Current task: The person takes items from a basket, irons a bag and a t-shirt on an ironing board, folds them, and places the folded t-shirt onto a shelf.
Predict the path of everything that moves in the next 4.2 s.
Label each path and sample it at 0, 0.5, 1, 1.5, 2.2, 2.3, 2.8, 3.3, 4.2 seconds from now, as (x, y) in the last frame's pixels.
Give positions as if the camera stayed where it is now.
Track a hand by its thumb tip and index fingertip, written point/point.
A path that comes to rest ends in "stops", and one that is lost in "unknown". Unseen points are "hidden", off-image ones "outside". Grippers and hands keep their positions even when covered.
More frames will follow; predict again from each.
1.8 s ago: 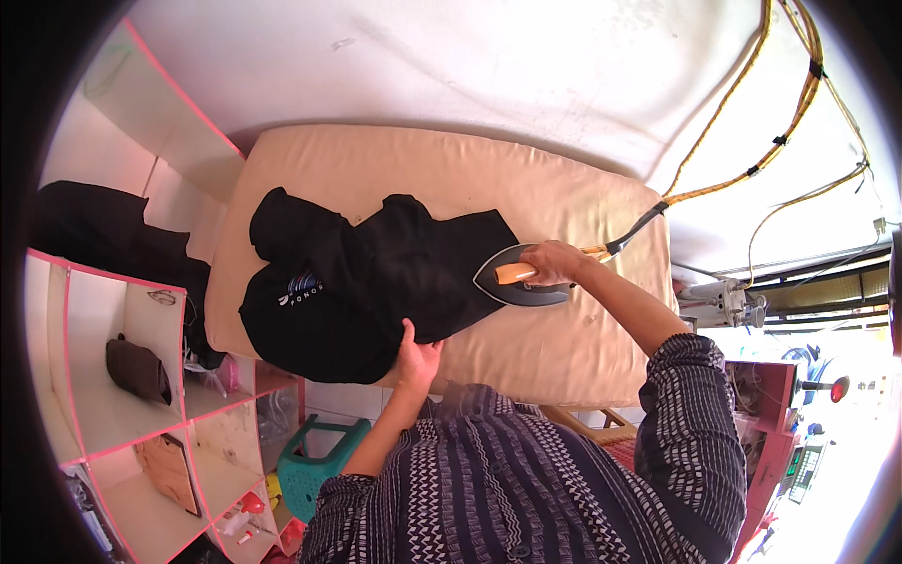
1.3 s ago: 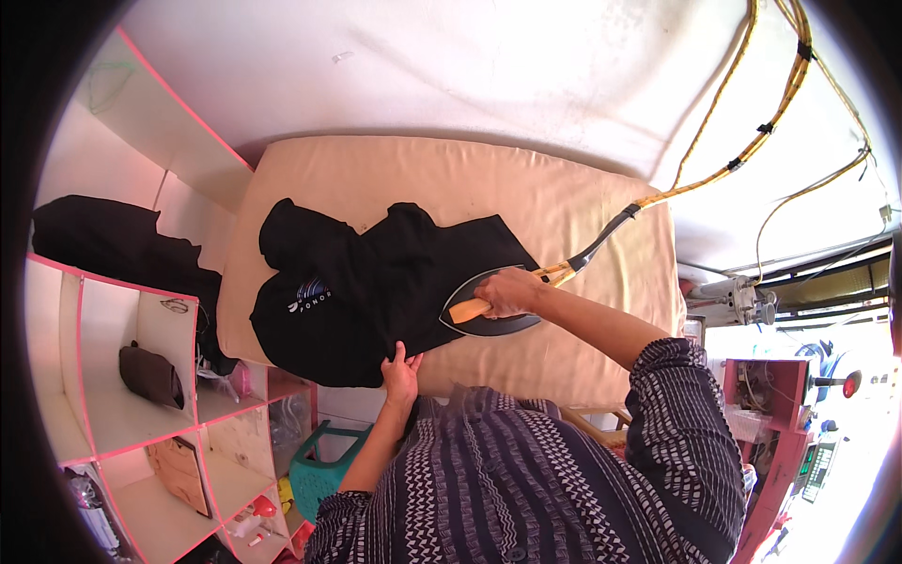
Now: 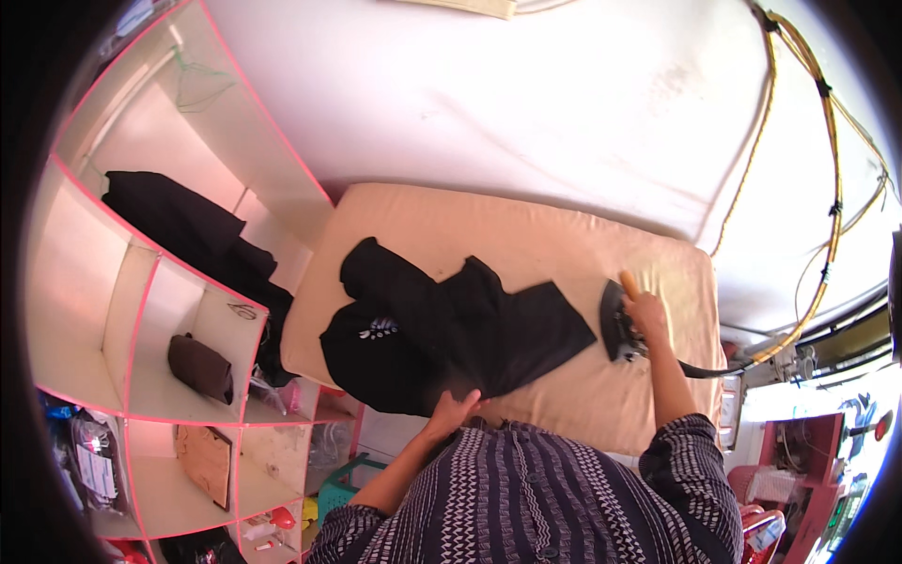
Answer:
black t-shirt with printed logos: (440, 333) (389, 369) (393, 200) (458, 301) (467, 307) (470, 308) (471, 311) (476, 307) (465, 305)
left hand: (477, 393)/(473, 394) (323, 430)/(315, 386) (212, 208)/(223, 173) (436, 372)/(434, 363) (440, 381)/(442, 379) (459, 367)/(456, 369) (553, 316)/(540, 315) (544, 309)/(543, 302) (528, 304)/(538, 291)
right hand: (622, 302)/(637, 304) (404, 323)/(396, 316) (625, 139)/(615, 127) (567, 369)/(580, 370) (573, 359)/(572, 352) (568, 381)/(570, 371) (556, 393)/(558, 386) (581, 380)/(575, 367) (622, 317)/(639, 296)

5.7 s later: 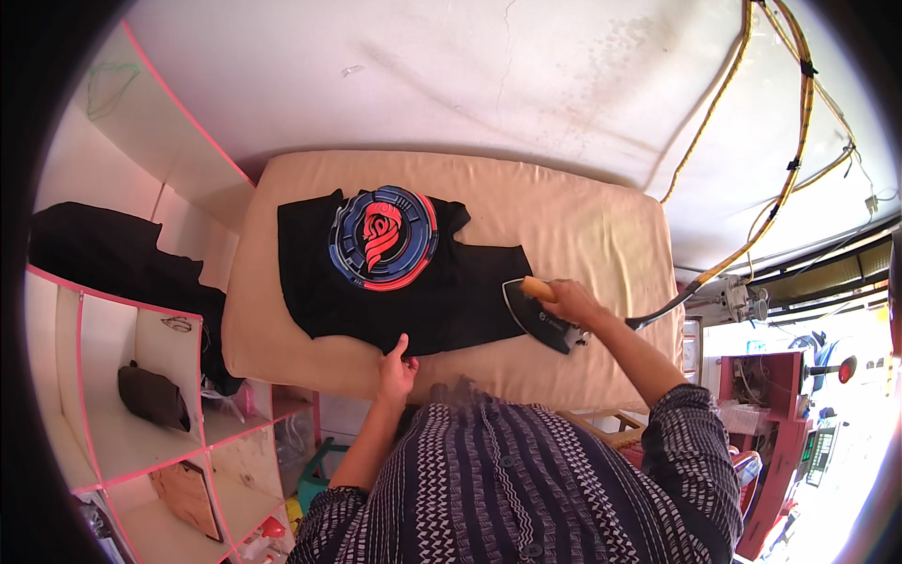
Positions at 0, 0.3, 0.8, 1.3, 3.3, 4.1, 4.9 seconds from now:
black t-shirt with printed logos: (397, 275) (396, 275) (395, 274) (412, 262) (437, 266) (437, 266) (451, 257)
steam iron with wooden handle: (544, 313) (482, 321) (513, 308) (591, 287) (495, 317) (524, 296) (618, 295)
left hand: (401, 337)/(404, 339) (390, 337)/(389, 347) (384, 340)/(384, 349) (366, 284)/(368, 282) (422, 337)/(408, 325) (454, 330)/(462, 325) (392, 246)/(390, 239)
right hand: (540, 304)/(548, 296) (478, 328)/(484, 315) (514, 299)/(524, 294) (469, 338)/(471, 306) (479, 338)/(489, 320) (513, 291)/(524, 279) (527, 284)/(536, 283)

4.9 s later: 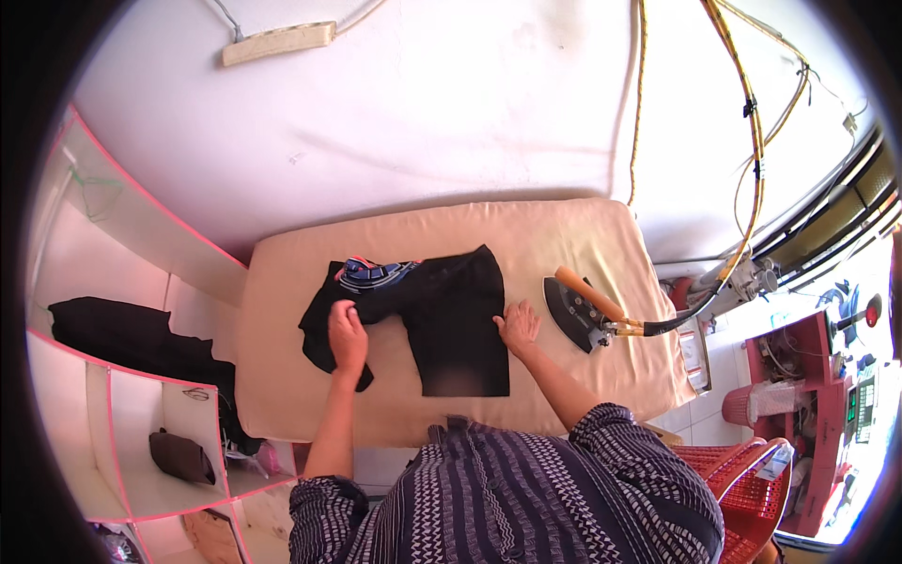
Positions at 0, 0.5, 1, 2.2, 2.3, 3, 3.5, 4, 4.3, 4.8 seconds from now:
black t-shirt with printed logos: (416, 307) (305, 238) (367, 255) (386, 323) (379, 294) (386, 279) (400, 330) (394, 332) (408, 330) (420, 324)
left hand: (353, 309)/(351, 303) (108, 281)/(113, 263) (215, 456)/(246, 437) (252, 363)/(265, 358) (242, 317)/(259, 316) (218, 358)/(222, 347) (342, 405)/(343, 390) (516, 432)/(526, 409) (536, 427)/(539, 424) (360, 362)/(362, 357)
right hand: (498, 318)/(507, 315) (596, 104)/(598, 102) outside (519, 343)/(524, 337) (528, 295)/(535, 291) (553, 328)/(542, 318) (538, 367)/(534, 359) (490, 231)/(487, 220) (519, 224)/(524, 221) (568, 278)/(591, 268)

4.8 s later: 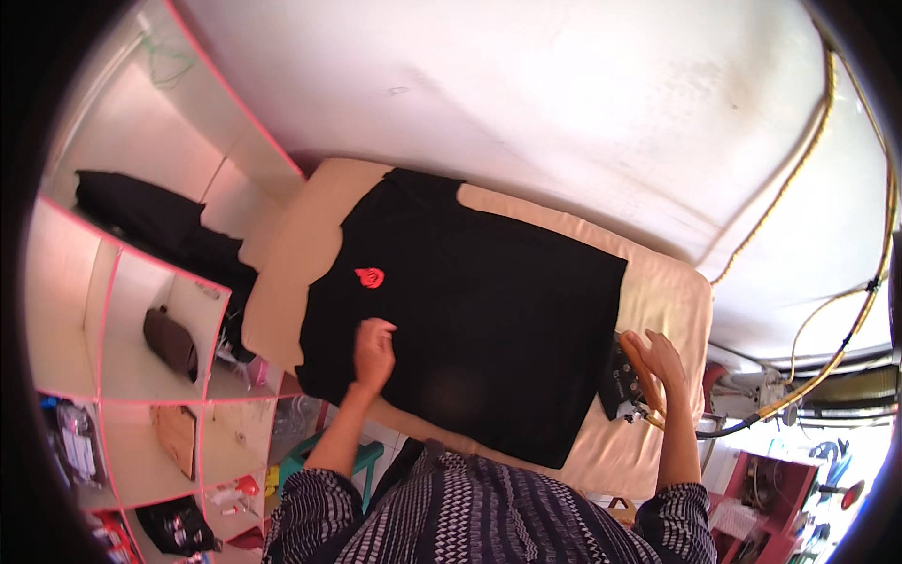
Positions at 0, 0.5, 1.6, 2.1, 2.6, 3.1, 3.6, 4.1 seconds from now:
black t-shirt with printed logos: (462, 319) (455, 320) (422, 286) (425, 285) (453, 305) (454, 314) stops
steam iron with wooden handle: (627, 378) (625, 375) (316, 317) (394, 326) (440, 270) (375, 207) (390, 270) (531, 386)
left hand: (385, 333)/(390, 329) (300, 375)/(297, 375) (315, 343)/(320, 347) (353, 303)/(356, 282) (384, 201)/(375, 205) (358, 233)/(355, 219) (365, 275)/(367, 250) (355, 301)/(360, 279)
right hand: (628, 339)/(651, 334) (632, 355)/(653, 346) (319, 307)/(337, 298) (410, 327)/(425, 317) (459, 288)/(468, 271) (384, 197)/(399, 195) (401, 267)/(416, 262) (551, 376)/(564, 380)

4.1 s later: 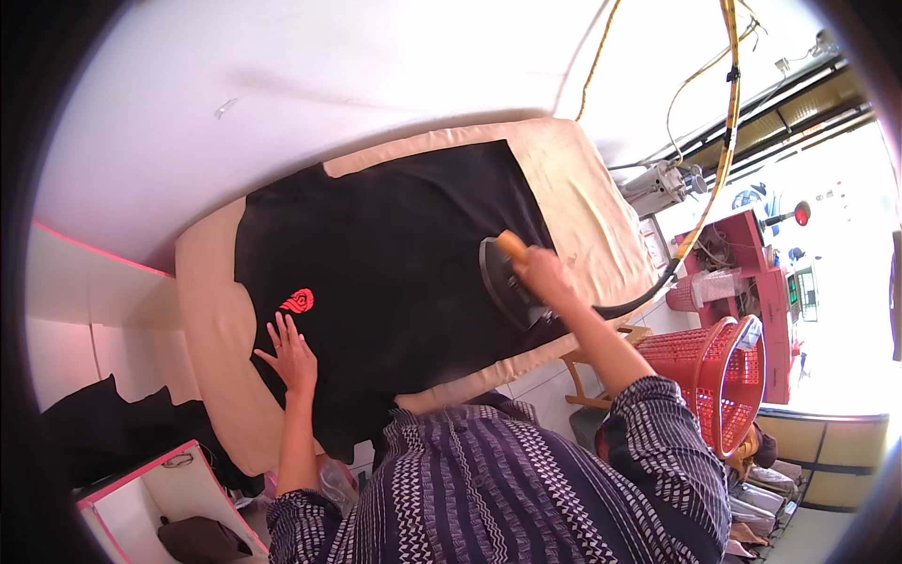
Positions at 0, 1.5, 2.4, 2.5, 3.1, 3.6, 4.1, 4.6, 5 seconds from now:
steam iron with wooden handle: (513, 282) (417, 349) (528, 224) (520, 202) (472, 171) (425, 176) (366, 165) (441, 244) (502, 156)
left hand: (304, 336)/(294, 313) (339, 362)/(346, 349) (464, 154)/(461, 154) (462, 153)/(458, 155) (370, 170)/(363, 172) (323, 179)/(322, 180) (268, 249)/(254, 233) (368, 213)/(359, 188) (382, 211)/(366, 186)
right hand: (518, 265)/(528, 262) (403, 354)/(407, 341) (528, 242)/(531, 230) (518, 214)/(522, 202) (471, 188)/(475, 175) (421, 196)/(424, 183) (356, 170)/(362, 165) (443, 262)/(441, 255) (499, 146)/(507, 146)

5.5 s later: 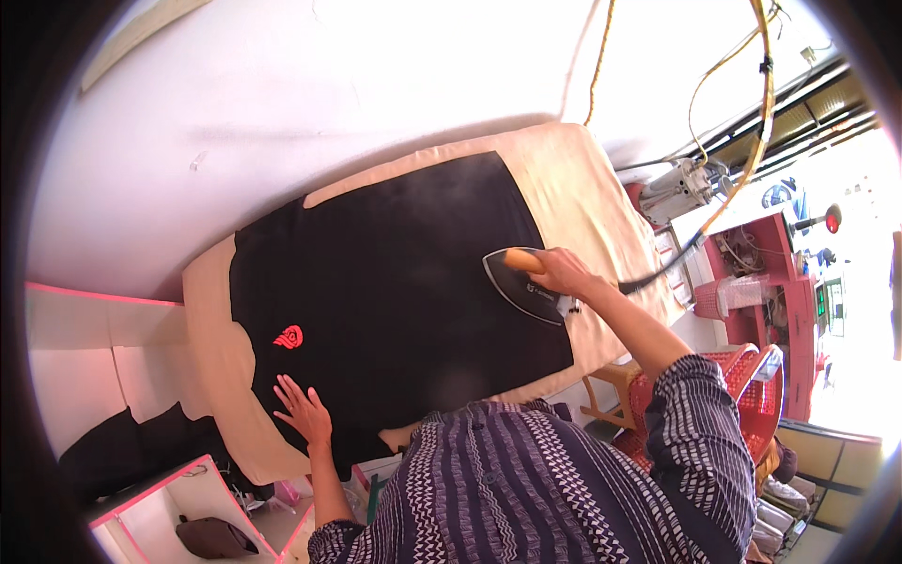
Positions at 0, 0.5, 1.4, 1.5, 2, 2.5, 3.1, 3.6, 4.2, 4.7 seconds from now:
black t-shirt with printed logos: (395, 299) (395, 299) (384, 305) (381, 310) (372, 280) (385, 274) (378, 279) (378, 279) (372, 277) (354, 275)
steam iron with wooden handle: (527, 283) (475, 362) (600, 259) (600, 259) (600, 259) (600, 259) (600, 259) (592, 254) (580, 260) (334, 382)
left hand: (309, 390)/(285, 375) (296, 396)/(274, 384) (343, 472)/(341, 478) (333, 477)/(330, 478) (226, 349)/(226, 344) (254, 375)/(257, 379) (343, 339)/(333, 326) (429, 350)/(421, 325) (266, 393)/(261, 394) (270, 375)/(274, 379)
right hand: (532, 277)/(535, 265) (465, 356)/(468, 344) (565, 365)/(553, 354) (565, 360)/(554, 355) (538, 236)/(532, 235) (543, 277)/(531, 259) (512, 274)/(510, 256) (594, 242)/(611, 214) (582, 242)/(589, 208) (331, 373)/(339, 341)

